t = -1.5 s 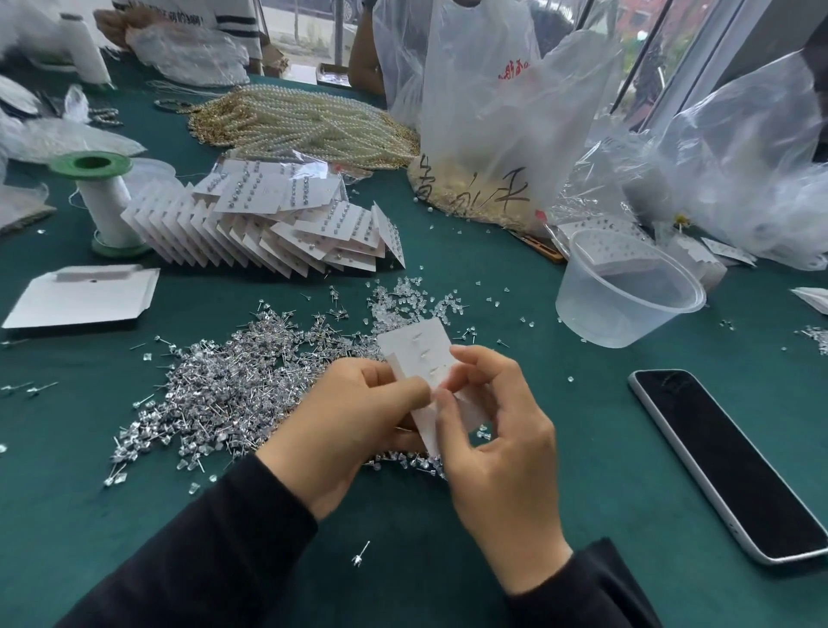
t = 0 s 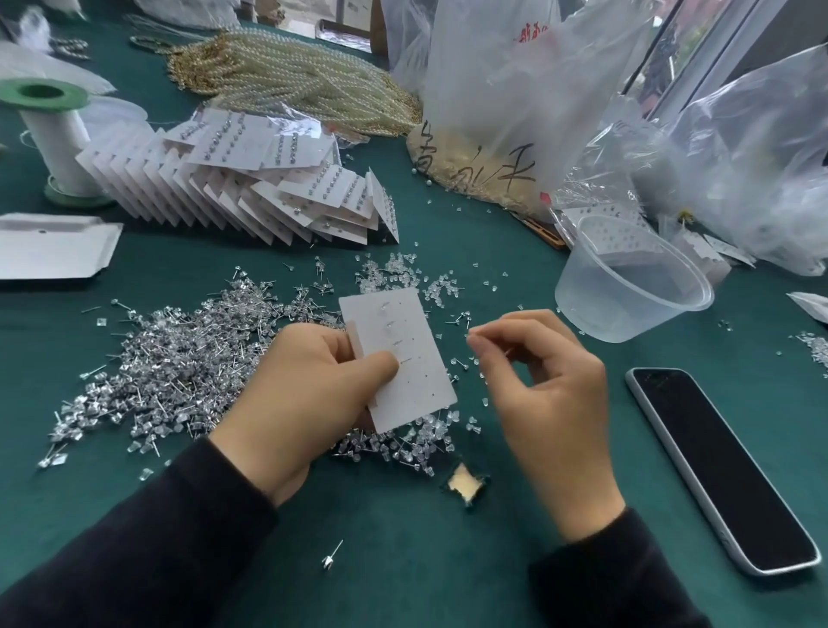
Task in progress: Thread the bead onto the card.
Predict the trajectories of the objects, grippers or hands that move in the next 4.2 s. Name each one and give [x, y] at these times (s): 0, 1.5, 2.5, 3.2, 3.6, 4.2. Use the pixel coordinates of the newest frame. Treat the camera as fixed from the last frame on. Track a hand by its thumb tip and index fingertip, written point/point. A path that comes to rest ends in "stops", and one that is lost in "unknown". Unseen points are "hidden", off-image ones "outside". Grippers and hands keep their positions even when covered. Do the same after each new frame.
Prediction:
white earring display card: [397, 359] [392, 368] [400, 371] [489, 346] [493, 348] [454, 356]
left hand: [392, 359]/[402, 376] [398, 374]/[378, 391] [430, 370]/[403, 399] [344, 324]/[347, 325] [344, 338]/[345, 333] [444, 354]/[452, 344]
right hand: [470, 336]/[468, 341] [417, 376]/[409, 375] [420, 380]/[416, 385] [485, 348]/[480, 345] [493, 356]/[480, 338] [447, 366]/[417, 323]

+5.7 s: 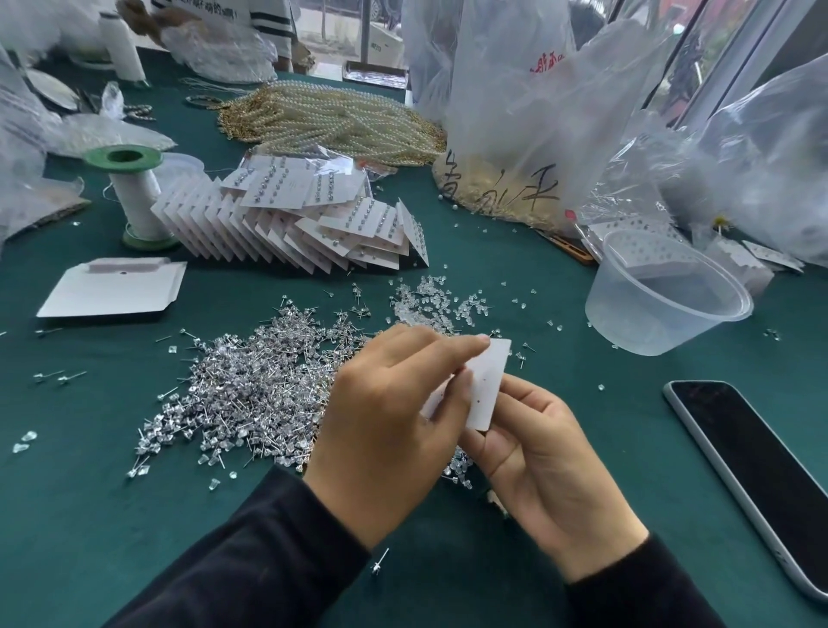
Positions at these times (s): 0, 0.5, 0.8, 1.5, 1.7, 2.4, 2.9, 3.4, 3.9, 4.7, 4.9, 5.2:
white earring display card: [471, 383] [486, 364] [466, 368] [433, 353] [436, 357] [438, 368] [439, 376] [438, 379] [436, 384] [524, 371] stops
left hand: [461, 362]/[476, 338] [484, 383]/[501, 373] [482, 373]/[474, 393] [406, 336]/[420, 360] [408, 339]/[422, 364] [429, 352]/[434, 388] [429, 352]/[432, 387] [426, 353]/[429, 389] [424, 347]/[419, 389] [368, 329]/[355, 307] [387, 362]/[376, 347] [377, 343]/[377, 352]
right hand: [457, 382]/[428, 377] [479, 380]/[476, 377] [476, 379]/[471, 377] [534, 393]/[527, 397] [531, 401]/[527, 407] [429, 371]/[428, 361] [432, 369]/[434, 364] [427, 370]/[430, 368] [437, 374]/[433, 379] [534, 351]/[527, 357] [531, 350]/[528, 353] [533, 357]/[527, 344]

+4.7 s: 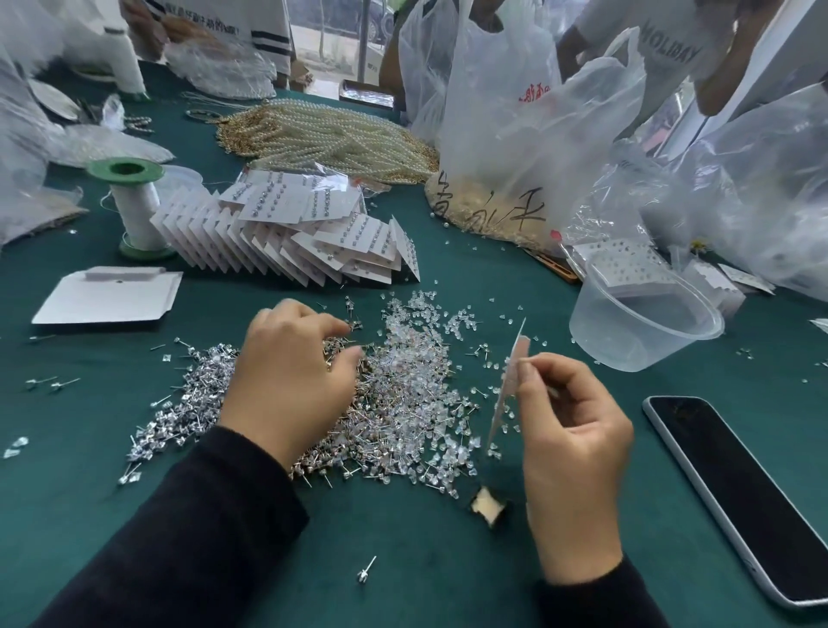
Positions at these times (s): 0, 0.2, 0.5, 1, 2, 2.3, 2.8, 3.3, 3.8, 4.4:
white earring display card: [508, 383] [509, 386] [510, 387] [498, 394] [436, 440] [443, 446] [447, 398] [406, 401] [413, 415] [417, 427]
left hand: [360, 341]/[348, 319] [378, 373]/[367, 359] [368, 355]/[368, 363] [369, 345]/[374, 343] [449, 369]/[452, 371] [476, 380]/[462, 379] [459, 370]/[463, 400] [408, 330]/[375, 388] [420, 347]/[373, 404] [426, 357]/[386, 408]
right hand: [518, 365]/[512, 370] [516, 363]/[513, 367] [517, 370]/[512, 358] [522, 376]/[493, 356] [440, 405]/[414, 395] [449, 399]/[442, 399] [458, 381]/[456, 387] [566, 402]/[566, 387] [500, 406]/[506, 413] [442, 375]/[451, 371]

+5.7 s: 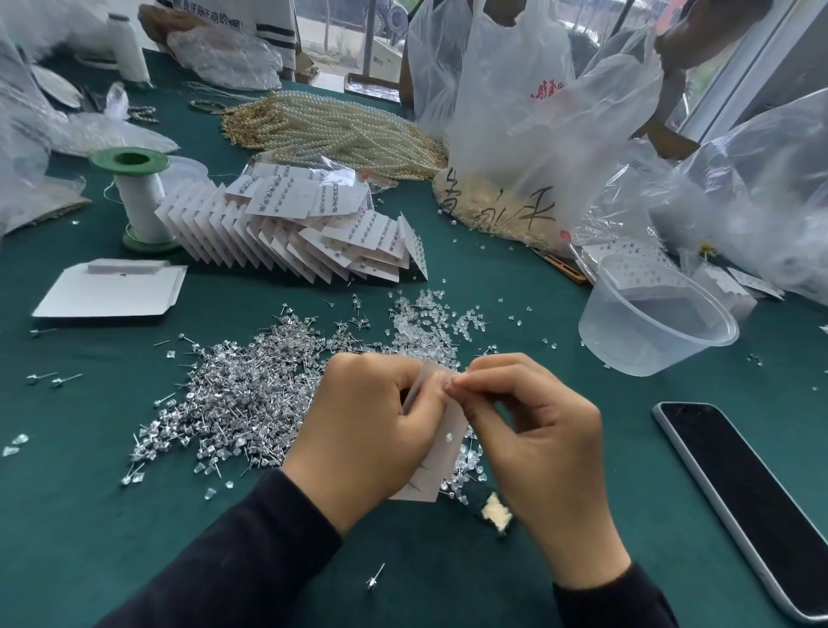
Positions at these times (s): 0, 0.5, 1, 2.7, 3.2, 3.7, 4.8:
white earring display card: [431, 434] [433, 423] [436, 426] [425, 437] [540, 415] [520, 416] [365, 322]
left hand: [449, 376]/[417, 419] [445, 370]/[424, 415] [448, 370]/[428, 414] [446, 362]/[411, 424] [320, 320]/[329, 316] [336, 312]/[330, 326] [189, 315]/[203, 311]
right hand: [448, 387]/[446, 384] [451, 380]/[452, 371] [452, 385]/[449, 384] [457, 378]/[447, 382] outside [507, 388]/[497, 379] [394, 316]/[393, 309]

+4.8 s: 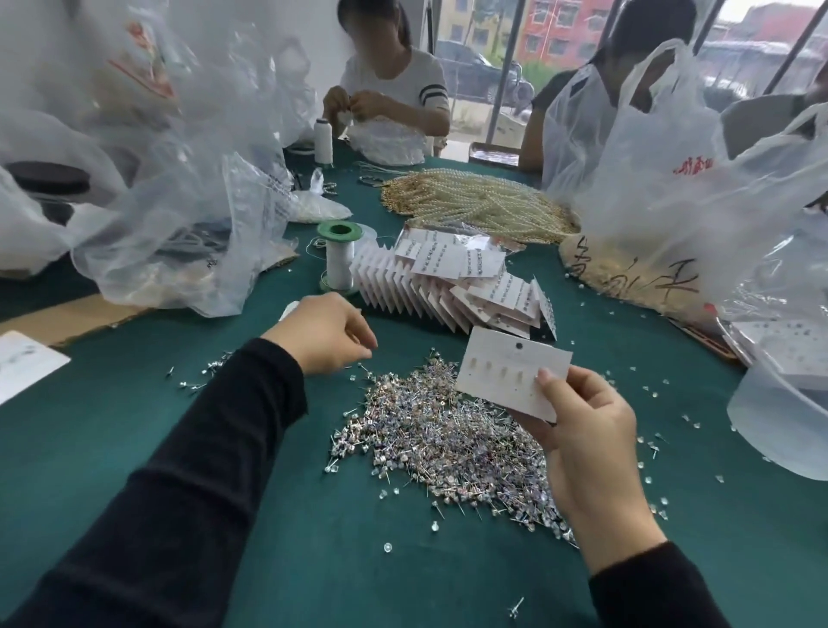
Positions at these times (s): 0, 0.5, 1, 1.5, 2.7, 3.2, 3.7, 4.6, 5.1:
white earring display card: [512, 373] [507, 394] [500, 397] [501, 395] [422, 309] [418, 316] [446, 329] [482, 342] [481, 345]
rhinestone stud earring: hidden [378, 379] [415, 378] [461, 376] hidden hidden hidden hidden hidden
tiny clear earring back: hidden hidden [437, 510] [437, 510] [437, 510] [437, 510] [447, 455] [474, 391] hidden
left hand: [371, 349]/[380, 347] [374, 371]/[385, 373] [425, 358]/[435, 348] [462, 368]/[460, 367] [421, 341]/[423, 355] [416, 346]/[412, 354] [440, 358]/[435, 373] [471, 378]/[466, 396] [473, 380]/[471, 402]
right hand: [539, 371]/[540, 365] [533, 388]/[529, 381] [523, 396]/[525, 388] [520, 397]/[527, 391] [411, 498]/[402, 486] [432, 510]/[423, 510] [447, 453]/[447, 457] [475, 392]/[477, 395] [477, 399]/[474, 396]

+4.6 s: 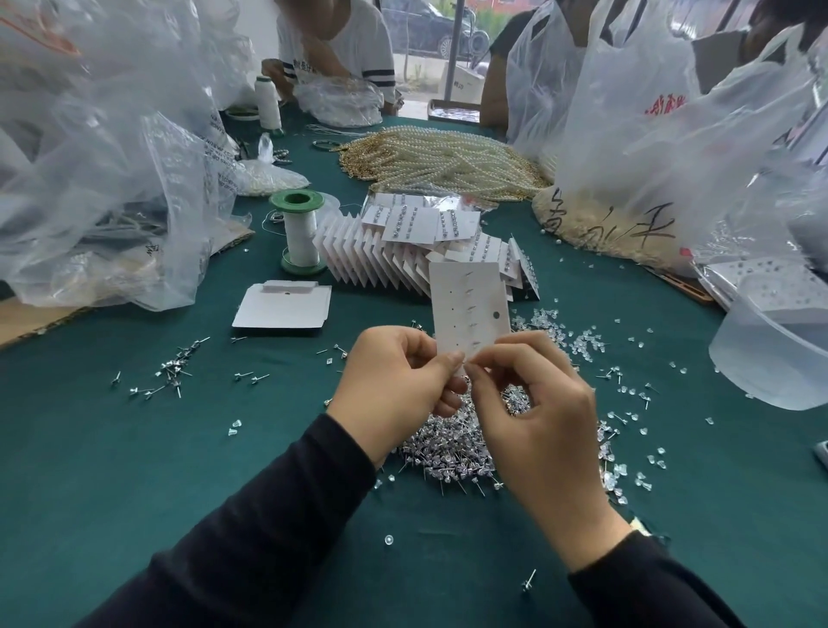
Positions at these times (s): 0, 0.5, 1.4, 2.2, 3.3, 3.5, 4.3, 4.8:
white earring display card: [470, 309] [468, 313] [476, 317] [480, 367] [471, 380] [472, 376] [476, 376] [472, 363]
rhinestone stud earring: hidden hidden hidden [514, 345] [506, 355] [511, 351] [500, 354] hidden
left hand: [460, 350]/[458, 369] [463, 351]/[463, 375] [490, 336]/[464, 381] [351, 346]/[364, 334] [381, 337]/[374, 348] [437, 338]/[429, 353] [508, 376]/[489, 359] [501, 380]/[482, 374]
right hand: [467, 365]/[469, 368] [468, 371]/[466, 369] [471, 370]/[469, 368] [519, 359]/[513, 348] [512, 371]/[495, 354] [517, 367]/[498, 347] [506, 368]/[476, 351] [498, 366]/[499, 359]

